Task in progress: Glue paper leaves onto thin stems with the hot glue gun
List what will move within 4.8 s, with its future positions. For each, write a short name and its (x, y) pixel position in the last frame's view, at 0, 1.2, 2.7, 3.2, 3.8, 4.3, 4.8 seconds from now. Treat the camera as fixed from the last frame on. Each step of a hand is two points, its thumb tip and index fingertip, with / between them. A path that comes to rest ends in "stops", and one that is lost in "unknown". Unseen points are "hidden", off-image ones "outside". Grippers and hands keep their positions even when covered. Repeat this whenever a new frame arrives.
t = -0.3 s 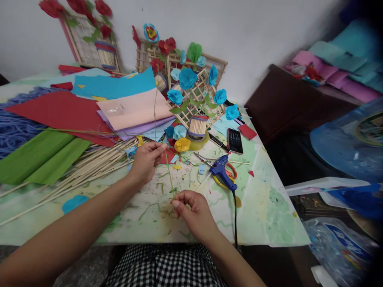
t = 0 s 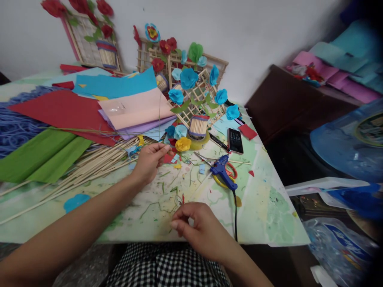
blue hot glue gun: (221, 169) (220, 168) (194, 178) stops
thin stem with green paper wrapping: (159, 132) (177, 176) stops
left hand: (172, 148)/(172, 152) (184, 162)/(187, 165) (186, 162)/(180, 172) stops
right hand: (173, 218)/(173, 227) (218, 180)/(215, 173) (196, 190)/(195, 194) (196, 190)/(195, 195) stops

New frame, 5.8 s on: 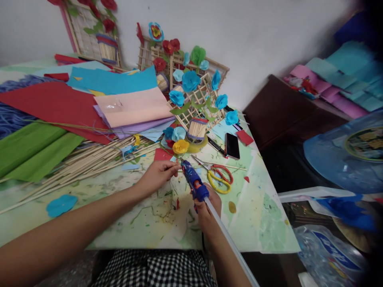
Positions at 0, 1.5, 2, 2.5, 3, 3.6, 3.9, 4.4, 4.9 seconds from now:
blue hot glue gun: (195, 182) (195, 185) (195, 185) (201, 185) (215, 171) (224, 161) stops
thin stem with green paper wrapping: (171, 181) (171, 181) (172, 181) (178, 171) (178, 166) (177, 166) (179, 163) (183, 155) (179, 159)
left hand: (181, 167)/(176, 177) (180, 168)/(180, 173) (181, 167)/(179, 175) (181, 173)/(181, 174) (181, 163)/(184, 164) (180, 164)/(184, 165) (179, 163)/(184, 162) (179, 161)/(183, 160) (181, 163)/(181, 167)
right hand: (196, 196)/(192, 201) (196, 196)/(192, 205) (197, 196)/(194, 205) (202, 196)/(195, 202) (212, 177)/(217, 173) (178, 167)/(177, 167) (184, 163)/(183, 163) (199, 143)/(200, 139) (181, 156)/(179, 157)

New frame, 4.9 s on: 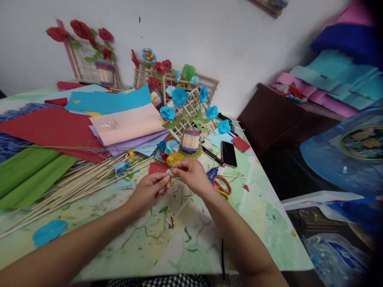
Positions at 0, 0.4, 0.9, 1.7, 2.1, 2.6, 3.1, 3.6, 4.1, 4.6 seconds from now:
thin stem with green paper wrapping: (171, 173) (171, 174) (171, 173) (170, 176) (169, 173) (172, 169) (188, 160) (196, 153) (193, 156) (191, 157)
left hand: (172, 178)/(173, 182) (172, 178)/(174, 182) (172, 178)/(174, 182) (173, 181)/(169, 191) (170, 177)/(168, 186) (167, 173)/(172, 170) (190, 161)/(191, 161) (195, 156)/(192, 156) (196, 157)/(194, 158) (194, 155)/(184, 157)
right hand: (173, 170)/(172, 171) (174, 169)/(171, 170) (175, 171)/(171, 171) (169, 167)/(173, 176) (172, 169)/(170, 173) (177, 170)/(175, 175) (183, 167)/(185, 172) (201, 151)/(194, 157) (191, 164)/(190, 170) (191, 166)/(185, 170)

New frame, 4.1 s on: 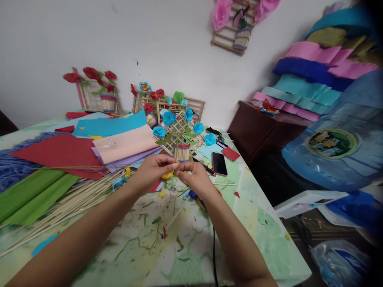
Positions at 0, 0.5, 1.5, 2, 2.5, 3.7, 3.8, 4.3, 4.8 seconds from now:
left hand: (180, 165)/(179, 167) (178, 164)/(171, 166) (179, 165)/(177, 170) unknown

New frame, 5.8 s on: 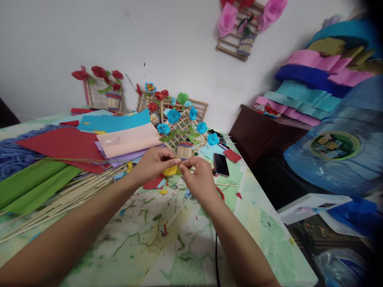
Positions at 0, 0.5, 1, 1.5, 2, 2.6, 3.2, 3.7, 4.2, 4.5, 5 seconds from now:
thin stem with green paper wrapping: (179, 153) (177, 153) (176, 152) (180, 146) (183, 134) (174, 132) (176, 136) (165, 131) (165, 130) (176, 131) (177, 132)
left hand: (181, 161)/(176, 167) (179, 160)/(169, 165) (177, 162)/(167, 168) (182, 160)/(177, 164) (181, 162)/(176, 166) (182, 161)/(177, 166) (181, 161)/(169, 166) (182, 162)/(178, 167) (180, 161)/(172, 167) stops
right hand: (182, 166)/(178, 170) (178, 169)/(176, 175) (176, 171)/(174, 177) (181, 166)/(179, 171) (180, 167)/(178, 172) (179, 168)/(178, 173) (178, 170)/(175, 174) (181, 166)/(179, 171) stops

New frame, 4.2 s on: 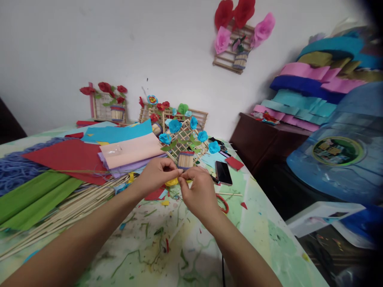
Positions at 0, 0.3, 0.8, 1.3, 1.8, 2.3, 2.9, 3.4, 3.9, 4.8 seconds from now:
thin stem with green paper wrapping: (167, 140) (178, 140) (179, 142) (175, 138) (172, 137) (169, 137) (181, 140) (173, 138) (171, 132) (163, 136)
left hand: (182, 170)/(174, 176) (183, 170)/(176, 176) (183, 170)/(175, 174) (182, 170)/(174, 174) (179, 163)/(176, 164) (177, 159)/(176, 161) (180, 160)/(177, 165) (177, 160)/(166, 167) (177, 160)/(172, 166) (184, 168)/(178, 174)

